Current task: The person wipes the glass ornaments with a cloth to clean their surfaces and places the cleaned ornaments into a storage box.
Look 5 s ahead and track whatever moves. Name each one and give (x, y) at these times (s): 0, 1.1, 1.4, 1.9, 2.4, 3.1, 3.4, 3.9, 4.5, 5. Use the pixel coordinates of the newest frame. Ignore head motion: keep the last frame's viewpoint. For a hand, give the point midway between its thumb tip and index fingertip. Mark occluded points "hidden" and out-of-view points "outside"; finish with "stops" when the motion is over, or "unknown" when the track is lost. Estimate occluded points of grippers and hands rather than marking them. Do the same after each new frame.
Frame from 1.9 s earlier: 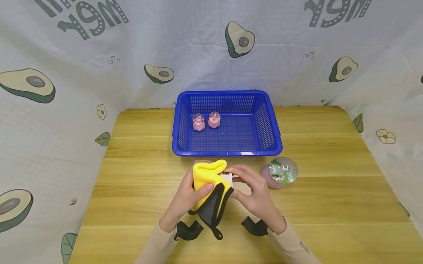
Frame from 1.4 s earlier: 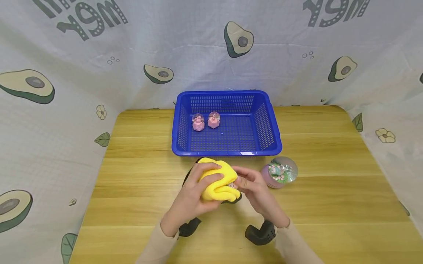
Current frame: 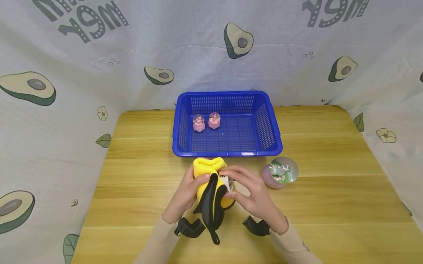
yellow and black cloth: (211, 188) (215, 188) (217, 185) (217, 184) (210, 185) (202, 180) (201, 180) (204, 181) (207, 182) (209, 182)
Santa snow globe with white base: (224, 183) (227, 178) (230, 178) (230, 182) (224, 178) (228, 174) (235, 175) stops
left hand: (219, 170) (226, 176) (229, 184) (229, 183) (217, 170) (205, 168) (205, 169) unknown
right hand: (231, 185) (237, 179) (237, 176) (235, 177) (234, 179) (243, 174) (247, 169) (246, 170) (245, 171) (241, 173)

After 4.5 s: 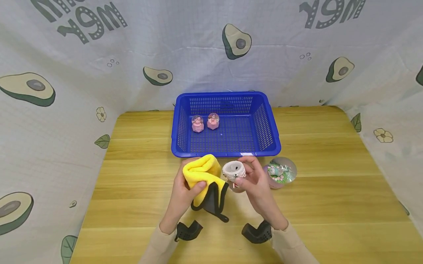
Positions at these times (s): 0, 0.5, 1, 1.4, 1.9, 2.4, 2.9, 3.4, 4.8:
yellow and black cloth: (206, 183) (208, 182) (209, 181) (214, 188) (214, 191) (219, 185) stops
Santa snow globe with white base: (235, 175) (235, 174) (228, 176) stops
left hand: (211, 170) (214, 171) (218, 171) (222, 171) (227, 175) (232, 181) (232, 180) (226, 173) (232, 182)
right hand: (244, 171) (239, 173) (238, 177) (239, 181) (240, 179) (240, 173) (241, 176) (236, 176) (239, 173)

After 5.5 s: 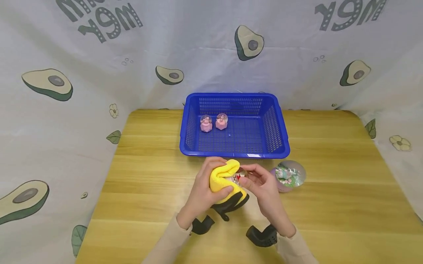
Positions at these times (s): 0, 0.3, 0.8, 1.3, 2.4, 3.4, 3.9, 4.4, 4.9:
yellow and black cloth: (226, 186) (222, 188) (220, 193) (220, 194) (221, 185) (217, 193) (218, 194) (222, 191) (224, 189)
Santa snow globe with white base: (237, 177) (235, 178) (234, 184) (233, 185) (231, 179) (232, 185) stops
left hand: (238, 177) (233, 172) (231, 175) (230, 174) (236, 181) (229, 177) (232, 179) (239, 189) (240, 189)
right hand: (247, 174) (244, 177) (244, 188) (243, 192) (245, 178) (240, 188) (241, 188) (246, 181) (247, 179)

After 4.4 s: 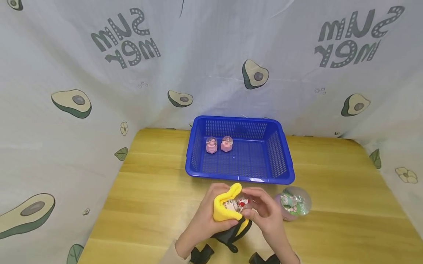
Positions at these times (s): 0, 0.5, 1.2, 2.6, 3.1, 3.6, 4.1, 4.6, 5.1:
yellow and black cloth: (226, 210) (228, 208) (225, 214) (221, 208) (222, 208) (222, 210) (223, 210) (223, 214) (220, 217)
Santa snow globe with white base: (238, 204) (238, 206) (238, 205) (253, 199) (257, 202) (248, 203) (241, 201) (239, 204) (235, 209)
left hand: (243, 209) (244, 210) (235, 200) (225, 195) (226, 196) (231, 197) (233, 197) (236, 203) (232, 201)
right hand: (250, 202) (251, 200) (248, 203) (267, 194) (268, 196) (255, 199) (252, 199) (249, 204) (244, 213)

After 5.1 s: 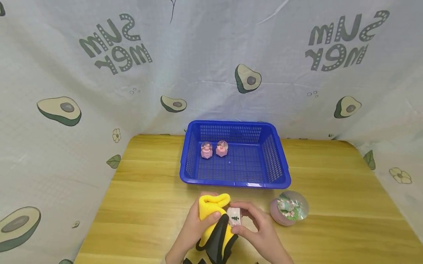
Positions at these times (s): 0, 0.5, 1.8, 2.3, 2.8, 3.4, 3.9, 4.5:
yellow and black cloth: (216, 224) (215, 221) (217, 221) (212, 222) (215, 223) (220, 217) (223, 215) (214, 220)
Santa snow globe with white base: (231, 216) (231, 218) (231, 209) (227, 216) (229, 214) (237, 207) (238, 214) (229, 212)
left hand: (228, 207) (223, 202) (231, 207) (222, 201) (226, 201) (235, 217) (238, 216) (226, 199)
right hand: (240, 219) (238, 225) (240, 210) (236, 222) (239, 217) (243, 207) (245, 206) (239, 214)

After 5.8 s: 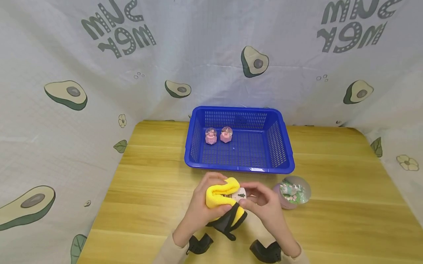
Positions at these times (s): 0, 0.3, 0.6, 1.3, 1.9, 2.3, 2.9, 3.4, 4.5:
yellow and black cloth: (224, 202) (225, 201) (216, 197) (207, 195) (204, 197) (203, 200) stops
Santa snow globe with white base: (236, 195) (237, 201) (234, 199) (245, 175) (248, 151) (251, 135) (248, 127) (247, 128) (242, 135)
left hand: (237, 196) (238, 201) (222, 187) (209, 183) (208, 185) (208, 187) stops
right hand: (247, 195) (247, 195) (249, 197) (253, 180) (257, 157) (259, 140) (257, 130) (256, 131) (252, 138)

